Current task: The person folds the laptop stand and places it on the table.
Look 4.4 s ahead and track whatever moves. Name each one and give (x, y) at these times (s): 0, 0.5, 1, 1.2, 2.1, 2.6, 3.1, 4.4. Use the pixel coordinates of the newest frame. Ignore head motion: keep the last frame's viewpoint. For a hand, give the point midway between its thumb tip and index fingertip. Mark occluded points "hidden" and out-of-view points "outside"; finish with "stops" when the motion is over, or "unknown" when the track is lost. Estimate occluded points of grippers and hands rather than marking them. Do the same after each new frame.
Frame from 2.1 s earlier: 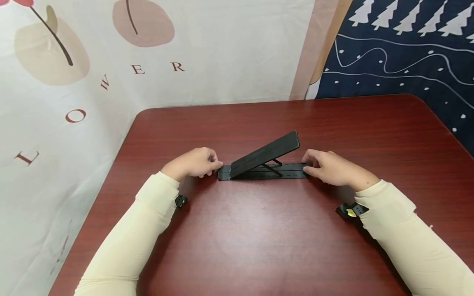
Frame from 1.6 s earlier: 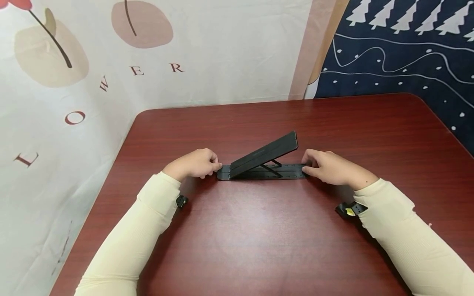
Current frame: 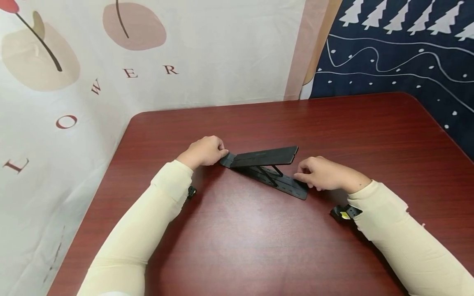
black folding laptop stand: (264, 165) (265, 167) (266, 168) (266, 168) (268, 169) (269, 170) (269, 172) (267, 176)
left hand: (218, 155) (223, 151) (227, 149) (228, 149) (235, 142) (238, 143) (241, 144) (251, 142)
right hand: (292, 180) (291, 186) (290, 190) (290, 191) (289, 194) (286, 199) (283, 203) (277, 218)

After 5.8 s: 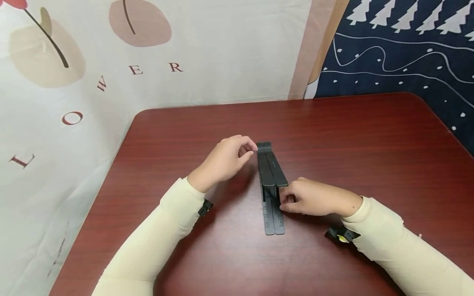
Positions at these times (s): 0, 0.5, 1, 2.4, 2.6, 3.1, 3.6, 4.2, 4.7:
left hand: (247, 153) (251, 162) (256, 168) (257, 169) (258, 171) (258, 173) (258, 174) (258, 178) (257, 181)
right hand: (278, 211) (281, 180) (273, 169) (271, 170) (270, 172) (271, 174) (270, 175) (272, 180) (271, 184)

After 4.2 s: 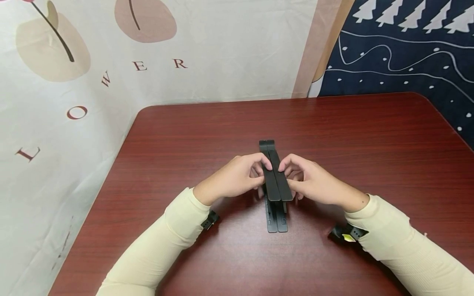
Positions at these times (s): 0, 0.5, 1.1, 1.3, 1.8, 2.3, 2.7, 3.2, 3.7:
left hand: (261, 175) (260, 178) (259, 182) (259, 183) (259, 186) (260, 187) (260, 187) (261, 191) unknown
right hand: (275, 178) (273, 181) (273, 187) (274, 188) (274, 191) stops

